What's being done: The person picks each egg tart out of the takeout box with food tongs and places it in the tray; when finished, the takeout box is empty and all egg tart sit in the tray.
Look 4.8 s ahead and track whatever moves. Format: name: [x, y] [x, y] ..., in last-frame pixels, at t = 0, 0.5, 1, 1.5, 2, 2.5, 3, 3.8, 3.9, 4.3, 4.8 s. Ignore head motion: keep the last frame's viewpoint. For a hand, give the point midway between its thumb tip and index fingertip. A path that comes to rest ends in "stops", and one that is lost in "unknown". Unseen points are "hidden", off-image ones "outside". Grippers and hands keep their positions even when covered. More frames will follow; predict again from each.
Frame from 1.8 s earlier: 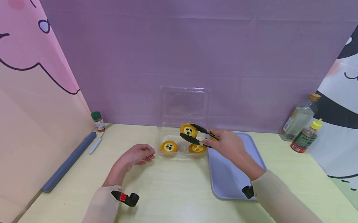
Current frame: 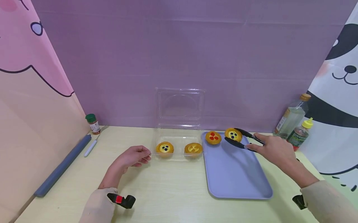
black-tipped food tongs: [250, 141] [248, 143] [248, 143] [247, 143] [248, 143] [250, 141] [247, 138] [215, 141] [213, 141] [203, 140] [193, 142]
right hand: [243, 140] [241, 141] [240, 141] [239, 140] [241, 139] [242, 137] [241, 134] [209, 139] [206, 138] [196, 137] [186, 139]

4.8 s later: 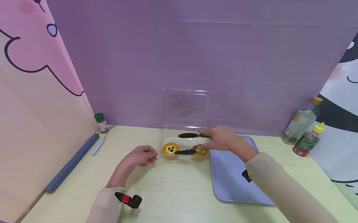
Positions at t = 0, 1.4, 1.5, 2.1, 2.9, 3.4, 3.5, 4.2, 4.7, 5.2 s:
black-tipped food tongs: [200, 143] [194, 142] [193, 143] [190, 145] [189, 145] [189, 145] [189, 145] [200, 139] [220, 139] [247, 145]
blueberry egg tart: [171, 149] [171, 149] [171, 149] [171, 149] [171, 146] [171, 146] [171, 146] [181, 137] [198, 133] [222, 137]
right hand: [192, 140] [188, 137] [186, 138] [183, 141] [182, 142] [182, 141] [182, 141] [194, 137] [215, 136] [241, 143]

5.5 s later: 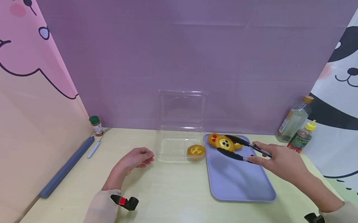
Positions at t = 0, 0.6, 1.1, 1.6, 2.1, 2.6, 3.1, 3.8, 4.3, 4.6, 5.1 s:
black-tipped food tongs: [249, 152] [246, 162] [242, 161] [241, 162] [240, 161] [241, 161] [245, 155] [235, 141] [218, 140] [213, 142] [207, 137]
blueberry egg tart: [225, 144] [224, 156] [222, 157] stops
egg tart with yellow fruit pieces: [196, 151] [196, 151] [196, 151] [196, 151] [196, 151] [196, 151] [196, 151] [196, 151] [196, 151] [195, 149] [190, 145]
right hand: [243, 150] [238, 160] [235, 159] [233, 158] [233, 159] [234, 158] [237, 152] [227, 139] [209, 139] [205, 141] [199, 136]

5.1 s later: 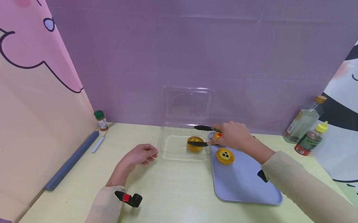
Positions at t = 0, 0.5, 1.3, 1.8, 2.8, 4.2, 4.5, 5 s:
black-tipped food tongs: [213, 136] [212, 142] [211, 143] [210, 143] [213, 145] [221, 139] [235, 143] [268, 155]
egg tart with yellow fruit pieces: [195, 144] [195, 143] [195, 143] [194, 143] [195, 141] [201, 134] [214, 136] [245, 146]
right hand: [205, 134] [204, 138] [204, 140] [203, 141] [207, 143] [216, 138] [230, 141] [261, 154]

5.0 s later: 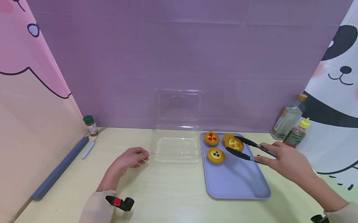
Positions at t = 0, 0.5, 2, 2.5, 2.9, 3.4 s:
black-tipped food tongs: [256, 152] [258, 160] [258, 161] [264, 157] [284, 162] [290, 171]
egg tart with yellow fruit pieces: [234, 145] [238, 154] stops
right hand: [249, 151] [251, 159] [251, 159] [260, 156] [281, 159] [288, 167]

